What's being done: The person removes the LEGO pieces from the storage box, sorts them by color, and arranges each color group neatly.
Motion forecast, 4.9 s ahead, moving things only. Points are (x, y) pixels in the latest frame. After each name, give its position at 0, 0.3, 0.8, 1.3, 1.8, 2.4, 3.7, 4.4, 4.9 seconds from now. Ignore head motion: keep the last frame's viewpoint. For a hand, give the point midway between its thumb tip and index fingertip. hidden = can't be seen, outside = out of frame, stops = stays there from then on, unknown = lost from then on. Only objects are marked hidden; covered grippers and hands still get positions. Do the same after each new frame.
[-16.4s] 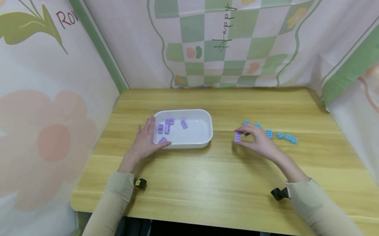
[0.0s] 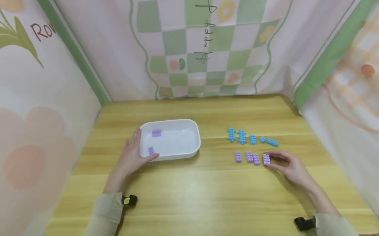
purple LEGO brick: (151, 151) (151, 151) (151, 151) (151, 151) (151, 151) (152, 148) (170, 138) (232, 145) (273, 158)
right hand: (275, 159) (270, 158) (245, 143) (188, 138) (159, 147) (156, 149) (176, 137) (237, 145) (278, 159)

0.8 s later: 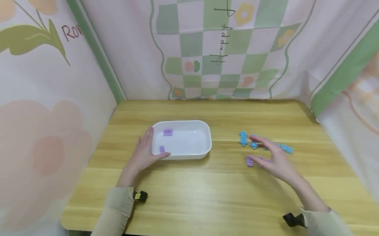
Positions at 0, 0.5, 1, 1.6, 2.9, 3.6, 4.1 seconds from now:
purple LEGO brick: (162, 149) (162, 149) (162, 149) (164, 146) (182, 138) (243, 149) (285, 164)
right hand: (257, 148) (199, 139) (171, 146) (167, 147) (187, 138) (248, 149) (290, 166)

